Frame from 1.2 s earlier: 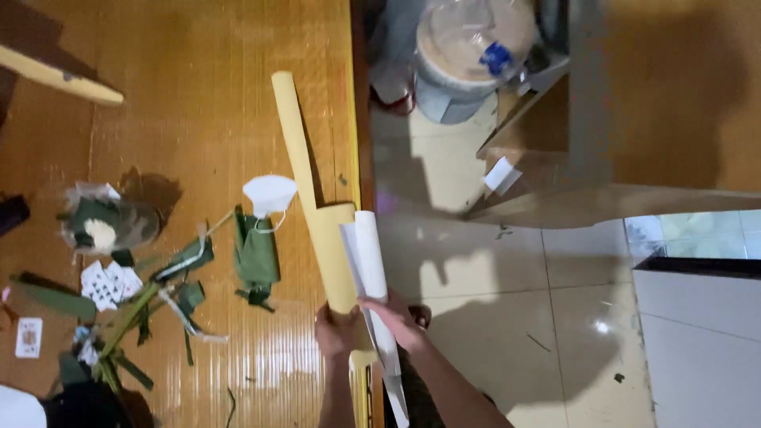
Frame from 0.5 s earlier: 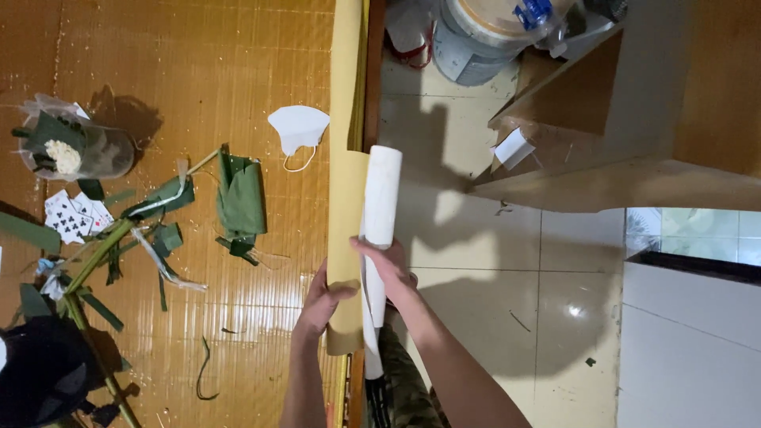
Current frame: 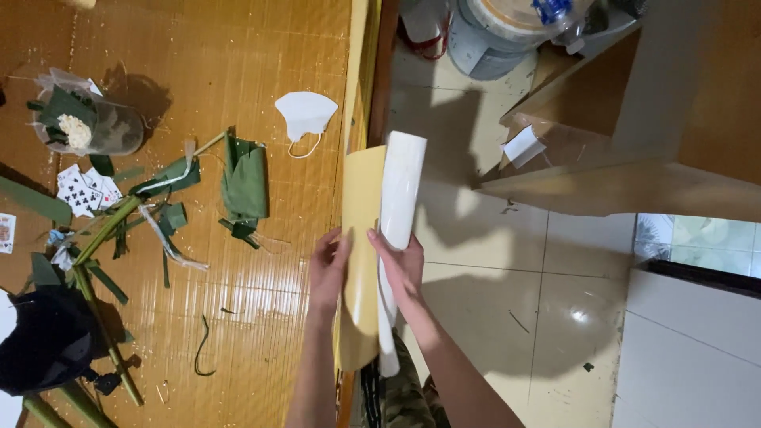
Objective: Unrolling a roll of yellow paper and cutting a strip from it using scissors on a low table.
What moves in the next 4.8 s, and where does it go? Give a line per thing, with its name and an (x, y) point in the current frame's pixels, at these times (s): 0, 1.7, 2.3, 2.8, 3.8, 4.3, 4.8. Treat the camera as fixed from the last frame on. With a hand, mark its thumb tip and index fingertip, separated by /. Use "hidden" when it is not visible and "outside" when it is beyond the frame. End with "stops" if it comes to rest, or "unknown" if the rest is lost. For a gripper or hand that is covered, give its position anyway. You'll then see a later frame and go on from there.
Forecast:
yellow paper roll: (361, 214) outside outside hidden outside stops
white paper roll: (396, 232) outside outside outside hidden hidden hidden
left hand: (348, 235)/(343, 230) outside outside unknown
right hand: (363, 228)/(381, 230) outside outside outside outside outside outside

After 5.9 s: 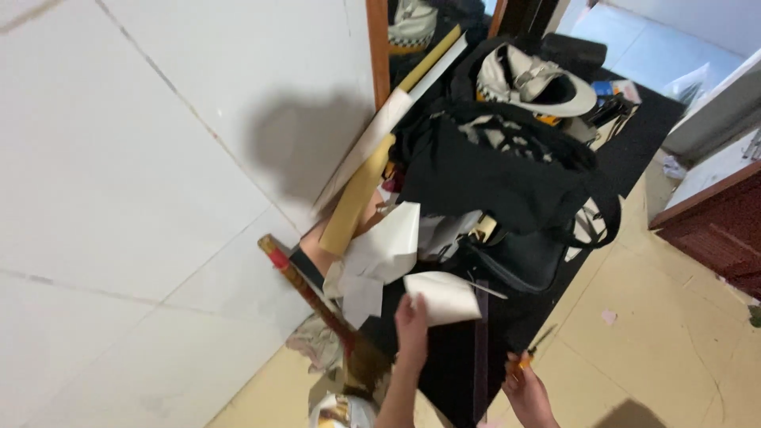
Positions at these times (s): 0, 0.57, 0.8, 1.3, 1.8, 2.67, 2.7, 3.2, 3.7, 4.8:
yellow paper roll: (366, 176) (373, 164) (377, 165) (375, 118) (397, 72) (448, 404) (448, 405) (458, 409) (453, 378) (429, 373)
L-shaped white paper piece: (444, 297) (380, 222) stops
orange-handled scissors: (527, 354) (558, 383) (567, 413) (548, 389) (553, 369) (574, 395) (577, 395) (584, 388) (566, 357) (478, 396)
left hand: (417, 300)/(421, 296) (341, 233)/(325, 233) (358, 220)/(335, 213) (344, 191)/(330, 180) (359, 165)/(337, 146) outside/(379, 421) outside/(373, 418) unknown
right hand: (526, 356)/(508, 357) (534, 380)/(508, 381) (359, 269)/(342, 237) (547, 398)/(523, 402) (532, 373)/(524, 378) (537, 370)/(544, 370) (539, 369)/(546, 369) (547, 366)/(557, 380) (535, 346)/(553, 340) (468, 399)/outside

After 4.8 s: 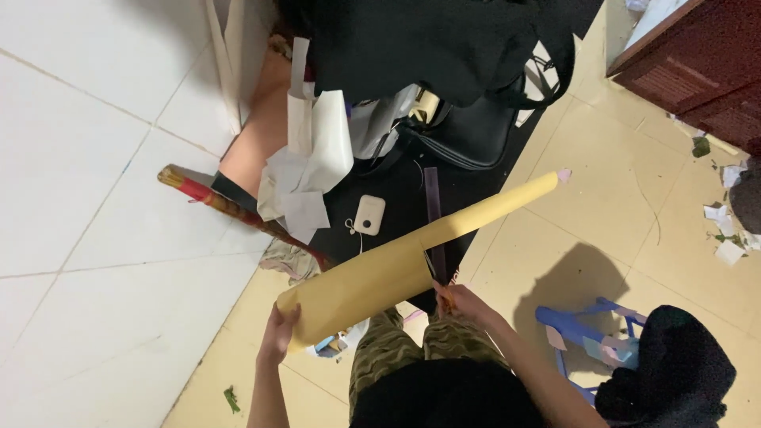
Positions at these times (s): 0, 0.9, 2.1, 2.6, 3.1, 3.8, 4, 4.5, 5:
orange-handled scissors: (436, 281) (435, 285) (440, 292) (434, 287) (432, 287) (441, 281) (436, 275) (459, 281) (458, 332)
left hand: (296, 304)/(294, 296) (301, 305)/(290, 301) (299, 305)/(283, 303) (301, 308)/(286, 306) (297, 312)/(286, 309) (293, 323)/(286, 313) (310, 306)/(308, 298) (381, 285)/(378, 291) (379, 292)/(377, 299)
right hand: (431, 282)/(442, 314) (427, 286)/(441, 305) (435, 298)/(445, 326) (427, 289)/(438, 315) (426, 289)/(437, 313) (435, 285)/(442, 311) (430, 280)/(438, 307) (454, 283)/(452, 317) (456, 338)/(461, 368)

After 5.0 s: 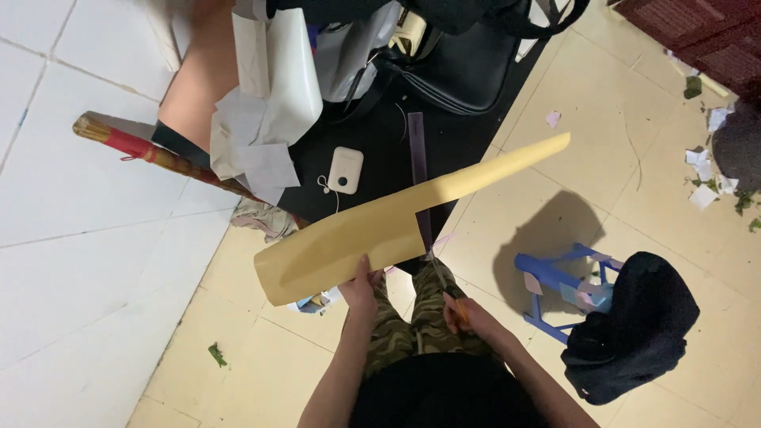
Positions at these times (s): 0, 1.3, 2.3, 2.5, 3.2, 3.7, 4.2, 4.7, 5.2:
orange-handled scissors: (445, 289) (446, 242) (440, 241) (443, 273) (437, 273) (435, 273) (436, 279) stops
left hand: (361, 252)/(359, 258) (363, 257)/(358, 263) (414, 246)/(403, 243) (413, 242)/(402, 238) (413, 241)/(402, 239) (413, 242)/(403, 240) (414, 246)/(404, 244) stops
right hand: (443, 295)/(448, 324) (426, 251)/(427, 253) (421, 249)/(427, 262) (431, 275)/(440, 304) (423, 273)/(434, 305) (424, 275)/(432, 306) (423, 281)/(432, 311) stops

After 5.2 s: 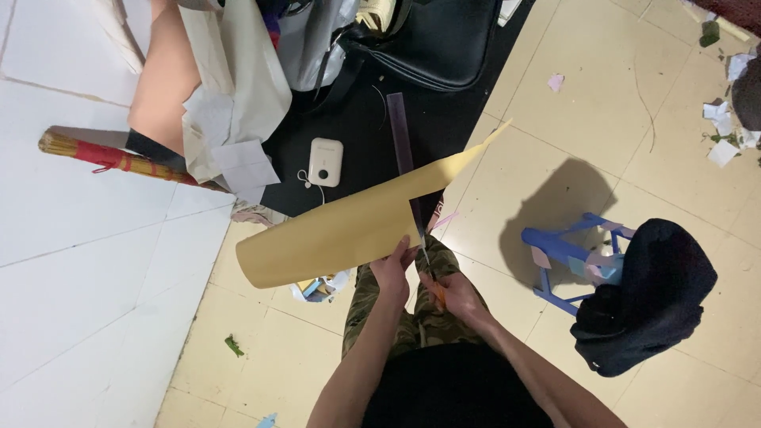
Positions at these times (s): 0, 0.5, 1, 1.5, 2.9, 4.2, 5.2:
left hand: (406, 235)/(398, 235) (406, 237)/(399, 236) (407, 239)/(398, 237) (407, 240)/(398, 238) (406, 243)/(399, 245) (387, 243)/(391, 249) (389, 245)/(391, 249)
right hand: (418, 272)/(430, 304) (416, 272)/(428, 304) (416, 271)/(427, 301) (416, 271)/(428, 300) (413, 267)/(426, 297) (410, 268)/(421, 297) (409, 263)/(421, 291)

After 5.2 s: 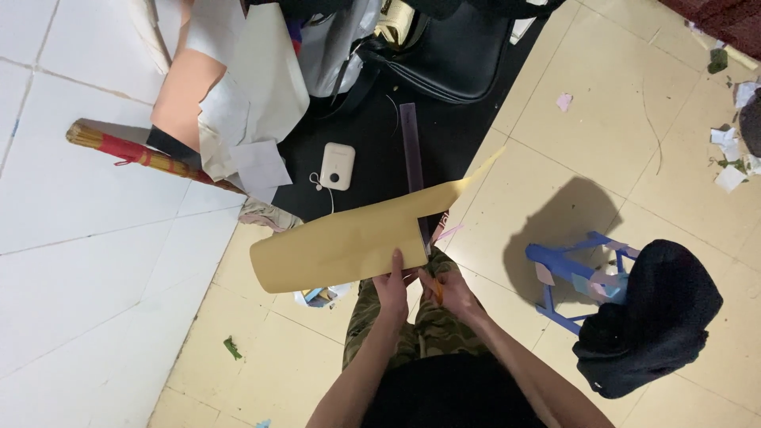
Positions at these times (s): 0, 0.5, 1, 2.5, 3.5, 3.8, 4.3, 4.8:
yellow paper roll: (366, 239) (367, 238) (366, 237) (361, 250) (344, 239) (349, 244) (339, 246) (340, 238)
orange-handled scissors: (430, 269) (431, 266) (431, 261) (435, 251) (411, 252) (413, 259) (408, 259) (413, 287)
left hand: (396, 250)/(397, 254) (398, 250)/(399, 253) (397, 249)/(400, 252) (403, 259)/(400, 262) (385, 252)/(381, 253) (389, 256)/(386, 261) (380, 259)/(378, 264) (380, 250)/(377, 251)
right hand: (414, 269)/(425, 298) (417, 263)/(424, 295) (416, 258)/(423, 290) (401, 244)/(411, 252) (401, 259)/(402, 266) (393, 261)/(402, 285) (400, 287)/(397, 259) (402, 289)/(408, 321)

